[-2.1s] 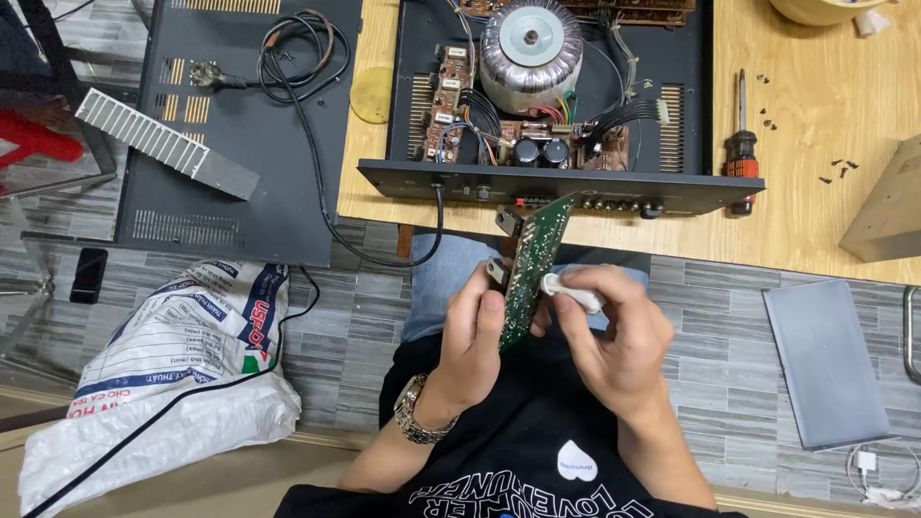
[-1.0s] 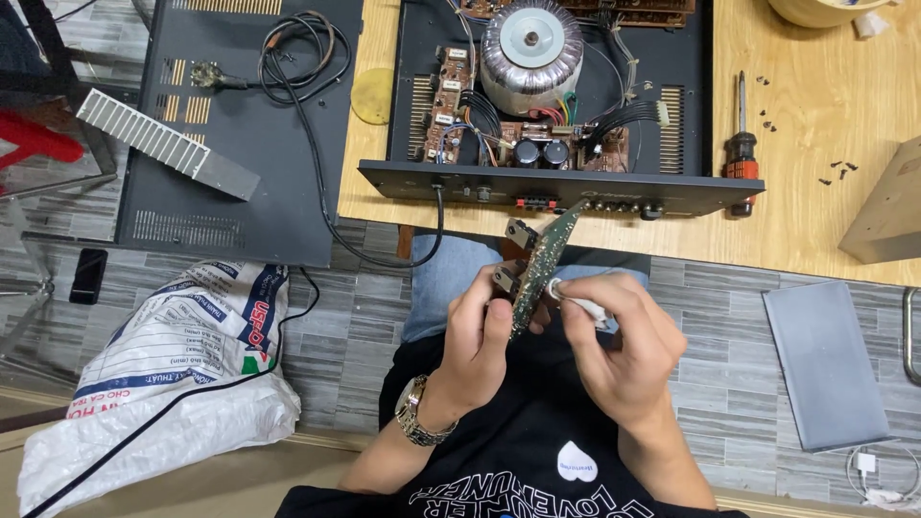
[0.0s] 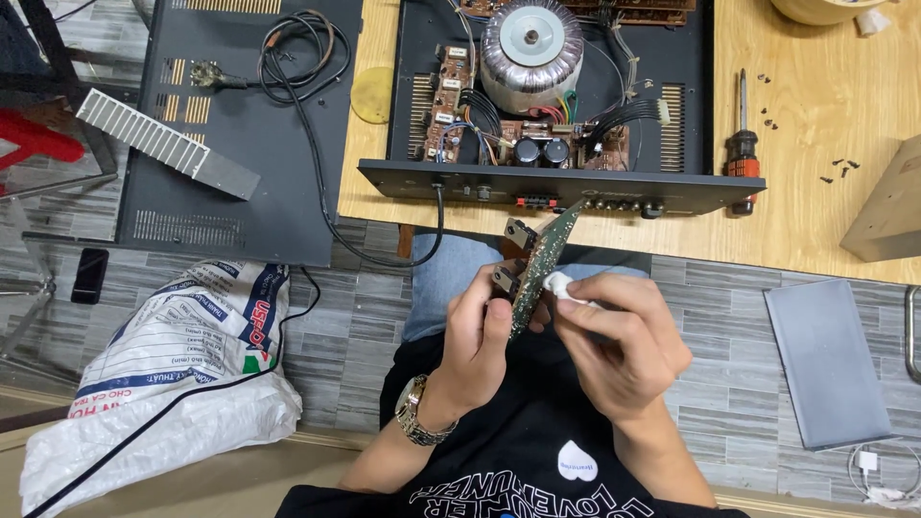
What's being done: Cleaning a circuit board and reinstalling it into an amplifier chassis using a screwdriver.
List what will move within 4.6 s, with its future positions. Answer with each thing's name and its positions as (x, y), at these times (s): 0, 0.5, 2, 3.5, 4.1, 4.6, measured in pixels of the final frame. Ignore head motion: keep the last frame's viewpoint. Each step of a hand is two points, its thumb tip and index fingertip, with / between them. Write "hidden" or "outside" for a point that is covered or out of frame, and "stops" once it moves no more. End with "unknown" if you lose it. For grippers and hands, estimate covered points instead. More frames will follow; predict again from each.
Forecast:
green and brown circuit board: (538, 269) (539, 273) (551, 285) (539, 279) (531, 276) (516, 270)
crumpled white tissue: (563, 289) (567, 301) (595, 291) (589, 291) (628, 282) hidden
left hand: (498, 298)/(537, 279) (493, 294)/(534, 286) (507, 304)/(550, 298) (489, 277)/(537, 280) (481, 277)/(532, 273) (469, 272)/(519, 262)
right hand: (552, 291)/(561, 305) (558, 296)/(570, 312) (582, 280)/(619, 306) (577, 263)/(598, 286) (610, 274)/(555, 251) (601, 273)/(596, 269)

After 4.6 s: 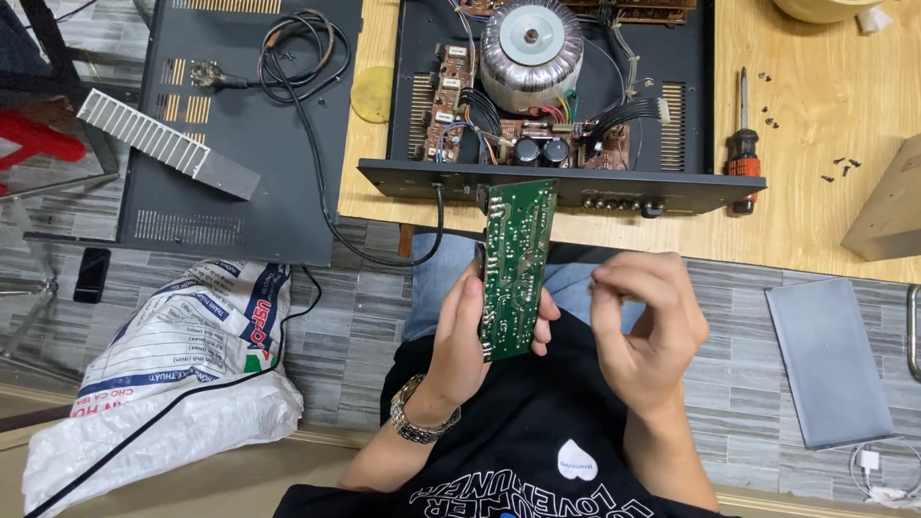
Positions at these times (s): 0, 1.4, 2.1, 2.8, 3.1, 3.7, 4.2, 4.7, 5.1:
green and brown circuit board: (517, 269) (526, 268) (520, 264) (514, 260) (516, 259) (517, 255) (505, 248) stops
crumpled white tissue: hidden (551, 290) (528, 304) (526, 304) (541, 300) (533, 293) (512, 309) (517, 313) (529, 315)
left hand: (470, 272)/(520, 261) (492, 287)/(521, 250) (496, 277)/(497, 236) (478, 278)/(511, 246) (481, 276)/(519, 254) (483, 275)/(517, 248) (473, 267)/(515, 253) (469, 267)/(499, 242) (462, 263)/(501, 251)
right hand: (602, 273)/(597, 268) (544, 281)/(556, 299) (528, 297)/(533, 308) (530, 303)/(537, 311) (541, 295)/(549, 308) (535, 289)/(540, 295) (517, 305)/(512, 309) (520, 312)/(517, 318) (531, 311)/(540, 318)

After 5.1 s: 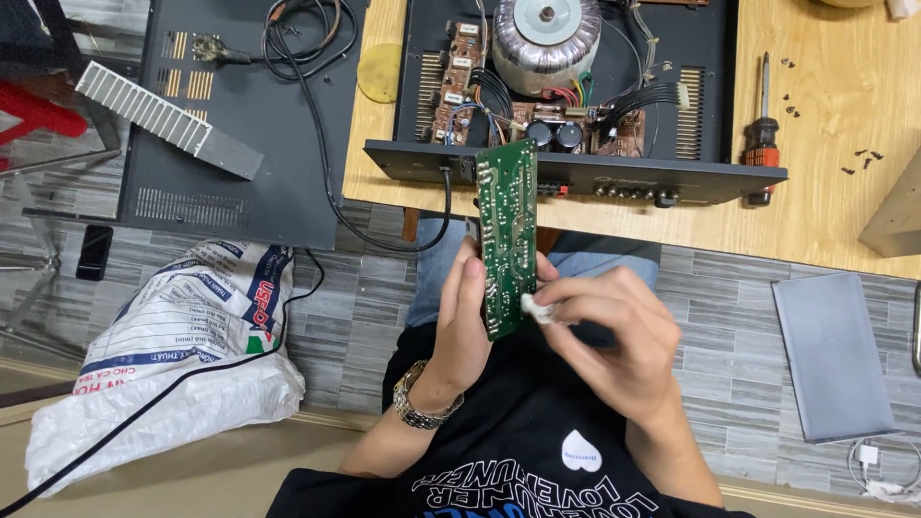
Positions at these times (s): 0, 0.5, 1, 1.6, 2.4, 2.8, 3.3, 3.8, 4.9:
green and brown circuit board: (508, 237) (492, 231) (486, 231) (500, 241) (502, 239) (501, 237) (498, 238) (497, 238) (490, 241)
crumpled white tissue: (537, 308) (527, 320) (516, 330) (540, 300) (560, 292) (531, 294) (538, 303) (529, 313) (591, 295)
right hand: (539, 305)/(548, 312) (532, 318)/(530, 323) (520, 323)/(517, 324) (541, 298)/(549, 306) (562, 285)/(568, 296) (532, 292)/(536, 295) (538, 299)/(545, 300) (531, 308)/(534, 307) (575, 303)/(592, 284)

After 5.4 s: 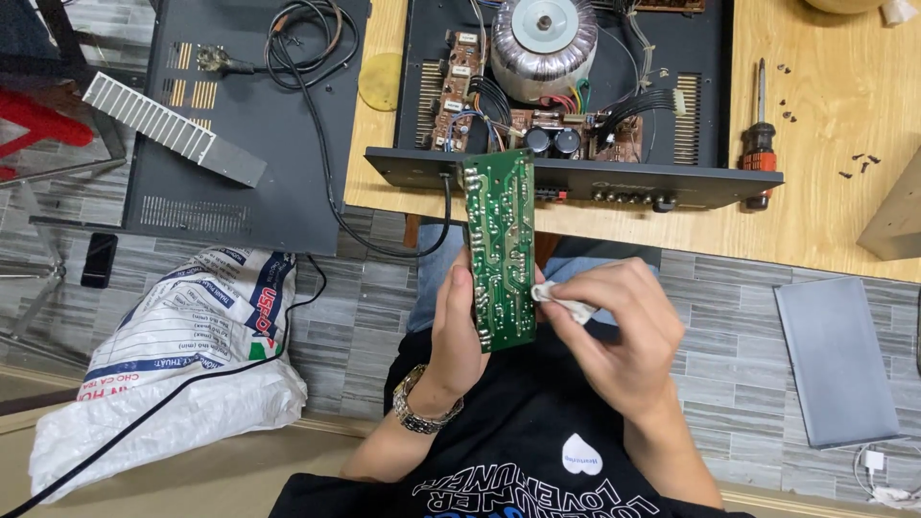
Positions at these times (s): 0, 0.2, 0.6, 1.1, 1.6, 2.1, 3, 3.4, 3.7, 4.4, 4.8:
green and brown circuit board: (501, 249) (512, 254) (523, 261) (532, 264) (533, 265) (540, 268) (542, 264) (543, 265) (550, 266) stops
crumpled white tissue: (561, 299) (558, 298) (581, 292) (556, 298) (546, 304) (553, 300) (535, 308) (549, 307) (545, 321) (552, 313) (560, 312)
left hand: (456, 260)/(509, 237) (476, 271)/(517, 234) (474, 271)/(526, 255) (504, 277)/(519, 234) (496, 280)/(517, 233) (505, 285)/(524, 242) (486, 278)/(534, 259) (505, 274)/(523, 228) (498, 282)/(547, 248) (501, 281)/(547, 263) (512, 287)/(518, 239)
right hand: (547, 292)/(555, 288) (542, 283)/(544, 279) (570, 281)/(576, 280) (542, 289)/(542, 281) (527, 293)/(523, 289) (536, 285)/(532, 282) (522, 297)/(514, 294) (541, 301)/(535, 296) (523, 301)/(516, 298) (529, 294)/(523, 293) (546, 299)/(540, 298)

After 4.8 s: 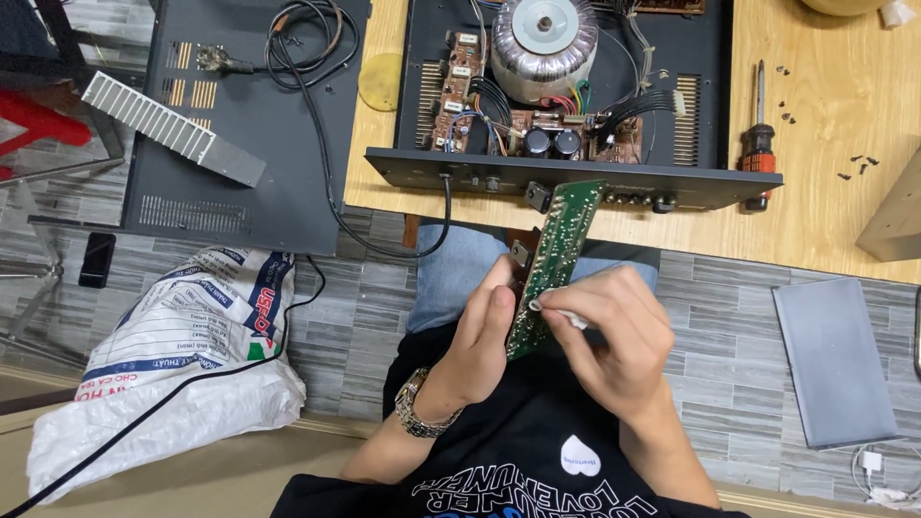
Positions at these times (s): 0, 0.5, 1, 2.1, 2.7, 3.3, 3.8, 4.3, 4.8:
green and brown circuit board: (551, 269) (559, 271) (584, 277) (553, 270) (560, 275) (559, 280) (568, 284) (576, 292) (577, 292)
crumpled white tissue: (561, 312) (575, 319) (584, 306) (556, 305) (554, 310) (587, 281) (569, 290) (572, 283) (591, 289)
left hand: (513, 287)/(519, 239) (532, 297)/(549, 280) (545, 305)/(572, 268) (511, 283)/(544, 275) (515, 297)/(544, 269) (516, 290)/(557, 282) (519, 300)/(555, 289) (530, 306)/(567, 295) (530, 307)/(562, 293)
right hand: (547, 299)/(541, 298) (553, 304)/(546, 303) (592, 310)/(582, 301) (559, 306)/(563, 301) (542, 299)/(545, 288) (589, 278)/(589, 283) (573, 285)/(573, 296) (576, 276)/(585, 285) (592, 281)/(603, 290)

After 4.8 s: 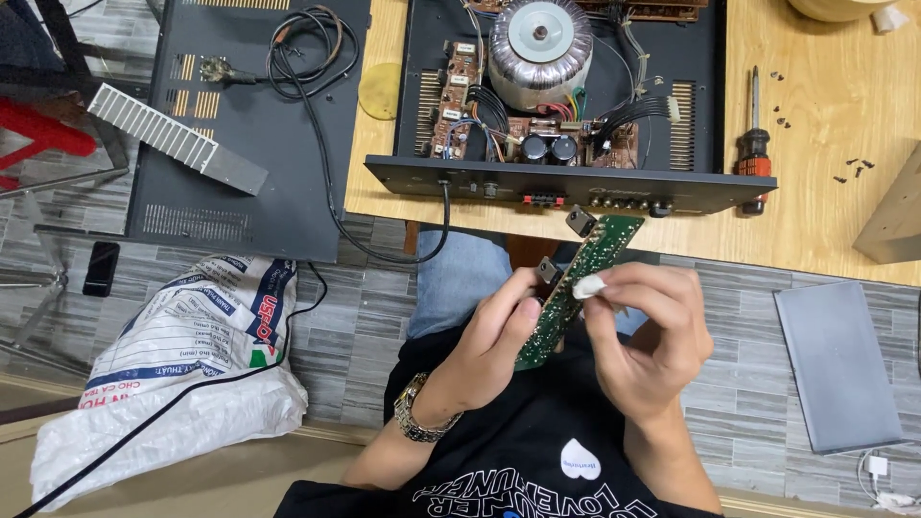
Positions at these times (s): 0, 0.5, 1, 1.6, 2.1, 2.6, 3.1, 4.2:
green and brown circuit board: (576, 291) (570, 283) (579, 286) (580, 292) (552, 287) (592, 302) (598, 314) (599, 338)
crumpled white tissue: (589, 288) (585, 281) (596, 269) (612, 268) (675, 273) (648, 261) (658, 261) (678, 289)
left hand: (528, 306)/(560, 292) (534, 304)/(568, 294) (553, 315)/(568, 302) (554, 315)/(573, 298) (521, 305)/(556, 261) (570, 337)/(576, 331) (567, 351)/(567, 336) (544, 352)/(568, 334)
right hand: (589, 280)/(601, 289) (586, 275)/(591, 292) (600, 262)/(605, 279) (615, 263)/(629, 279) (681, 279)/(703, 286) (641, 278)/(664, 263) (647, 266)/(668, 265) (661, 293)/(666, 285)

